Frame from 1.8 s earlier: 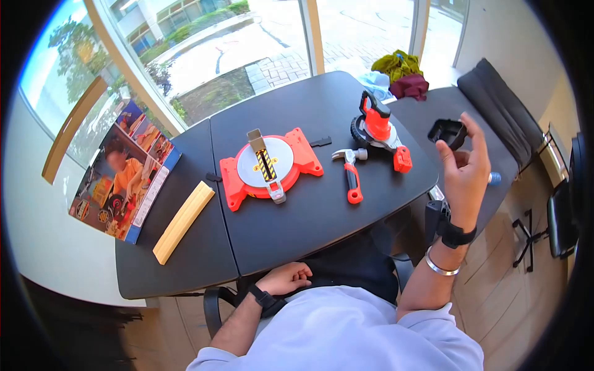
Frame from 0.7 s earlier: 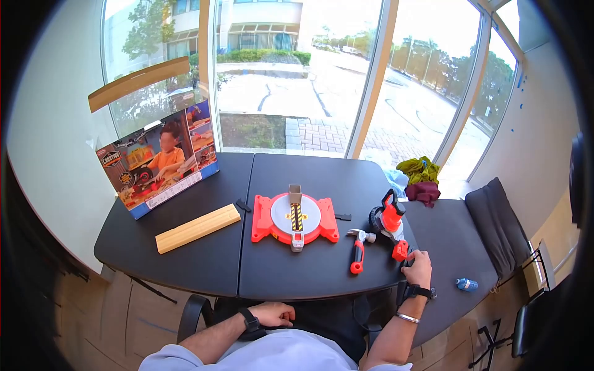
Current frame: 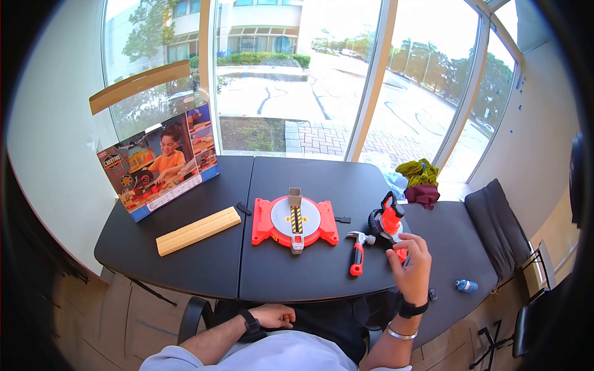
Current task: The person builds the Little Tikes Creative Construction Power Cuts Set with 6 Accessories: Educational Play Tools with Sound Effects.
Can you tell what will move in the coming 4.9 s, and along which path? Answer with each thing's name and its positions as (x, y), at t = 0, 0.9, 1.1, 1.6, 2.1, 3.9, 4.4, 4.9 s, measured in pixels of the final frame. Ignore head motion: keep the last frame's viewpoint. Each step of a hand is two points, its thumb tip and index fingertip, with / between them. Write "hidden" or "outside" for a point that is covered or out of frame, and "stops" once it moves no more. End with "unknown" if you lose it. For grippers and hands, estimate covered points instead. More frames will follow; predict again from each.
right hand: (389, 252)/(398, 246) (300, 298)/(305, 295) stops

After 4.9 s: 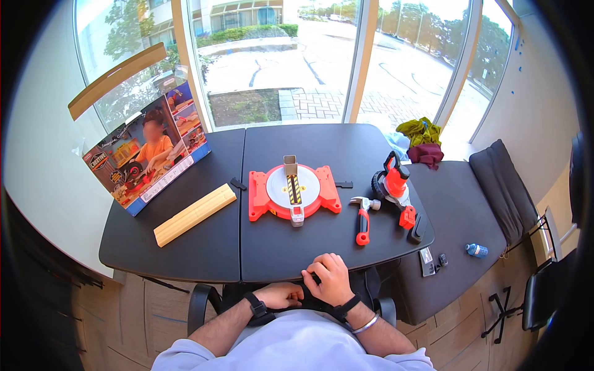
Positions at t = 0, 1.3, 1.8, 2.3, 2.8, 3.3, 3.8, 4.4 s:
left hand: (301, 303)/(298, 298) (301, 303)/(298, 298) (301, 303)/(298, 298) (301, 303)/(299, 298) (297, 307)/(298, 299) (287, 273)/(286, 256) (273, 211)/(270, 196) (269, 212)/(265, 194)

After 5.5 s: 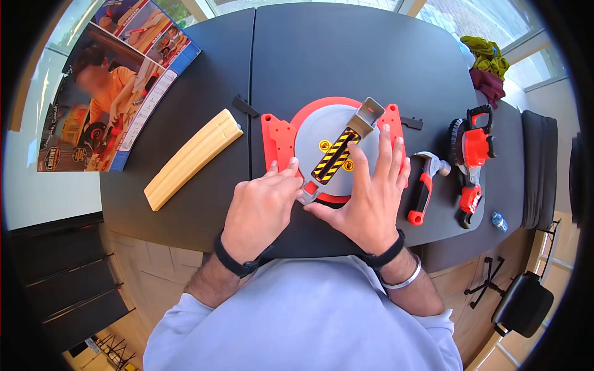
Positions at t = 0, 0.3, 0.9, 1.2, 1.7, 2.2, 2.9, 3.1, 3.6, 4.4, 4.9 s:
left hand: (299, 186)/(295, 178) (298, 187)/(294, 177) (293, 186)/(293, 176) (291, 185)/(291, 175) (284, 182)/(289, 178) (282, 181)/(287, 179) (278, 180)/(284, 179) (278, 180)/(284, 179) (279, 180)/(284, 179) (282, 182)/(286, 180) (283, 182)/(288, 178)
right hand: (318, 200)/(352, 144) (317, 200)/(354, 143) (303, 198)/(356, 141) (307, 196)/(354, 143) (310, 196)/(356, 141) (345, 210)/(378, 142) (370, 205)/(389, 151) (375, 201)/(389, 151) (389, 191)/(389, 151) (395, 185)/(392, 155) (389, 193)/(394, 160)

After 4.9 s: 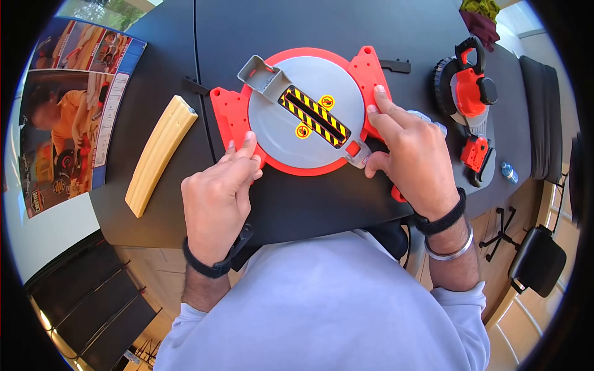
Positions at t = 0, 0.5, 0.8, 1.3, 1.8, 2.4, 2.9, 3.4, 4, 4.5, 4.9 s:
small black fence piece: (195, 86) (195, 86) (195, 86) (195, 86) (195, 86) (204, 91) (245, 111) (256, 112) (259, 112) (252, 112) (252, 112)
left hand: (244, 163)/(248, 157) (245, 162)/(250, 158) (249, 164)/(253, 151) (217, 145)/(209, 129) (171, 122)/(158, 117) (195, 98)/(193, 90) (223, 117)/(225, 105) (235, 116)/(235, 111) (236, 111)/(231, 116) (247, 155)/(227, 112) (254, 184)/(232, 145)
right hand: (378, 155)/(377, 114) (360, 173)/(370, 111) (347, 189)/(368, 111) (342, 184)/(370, 110) unknown

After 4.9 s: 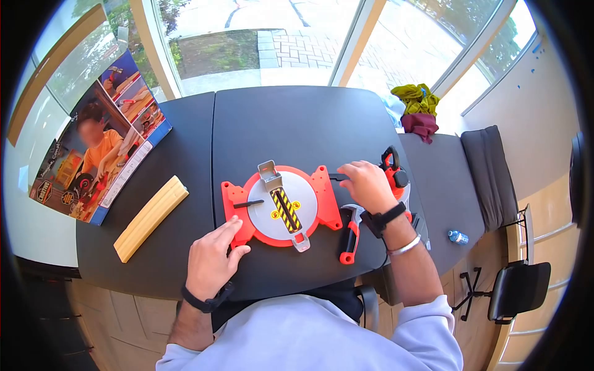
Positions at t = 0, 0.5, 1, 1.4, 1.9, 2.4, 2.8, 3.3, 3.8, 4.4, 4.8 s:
small black fence piece: (337, 176) (339, 175) (330, 178) (313, 188) (310, 191) (309, 192) (309, 192) (308, 192) (308, 192) (314, 190) (314, 190)
left hand: (248, 247)/(238, 220) (240, 241)/(229, 223) stops
right hand: (342, 179)/(341, 169) (344, 175)/(339, 168) (340, 177)/(327, 169) (329, 182)/(317, 180) (322, 183)/(319, 184) (319, 184)/(318, 186) (318, 185)/(318, 186) (318, 185)/(317, 186) (319, 187)/(317, 186) (392, 207)/(408, 187) (384, 213)/(411, 188)

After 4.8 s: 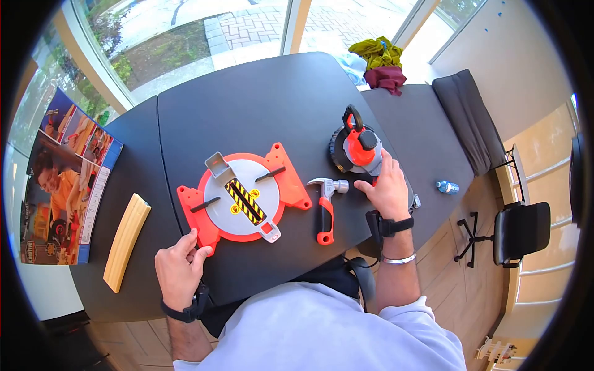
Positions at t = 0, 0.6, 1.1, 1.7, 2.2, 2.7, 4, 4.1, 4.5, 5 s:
red toy saw base with grey turntable: (242, 198) (240, 198) (241, 198) (242, 198) (243, 198) (243, 198) (242, 199) (241, 199) (240, 198) (218, 201)
red and black toy saw head: (358, 149) (358, 149) (358, 147) (387, 134) (373, 143) (374, 147) (358, 158) (348, 162) (305, 198) (279, 201)
left hand: (207, 247)/(192, 229) (207, 246)/(192, 230) (208, 247)/(192, 231) (210, 249)/(193, 232) (210, 250)/(193, 231) (210, 249)/(193, 231) (206, 251)/(192, 231) (206, 251)/(192, 231) (208, 254)/(192, 232) (250, 257)/(242, 241)
right hand: (358, 181)/(383, 149) (360, 180)/(385, 146) (372, 173)/(384, 144) (357, 170)/(378, 145) (344, 174)/(390, 139) (345, 177)/(389, 141) (329, 194)/(357, 161) (325, 200)/(356, 155) (315, 216)/(348, 154) (280, 241)/(313, 168)

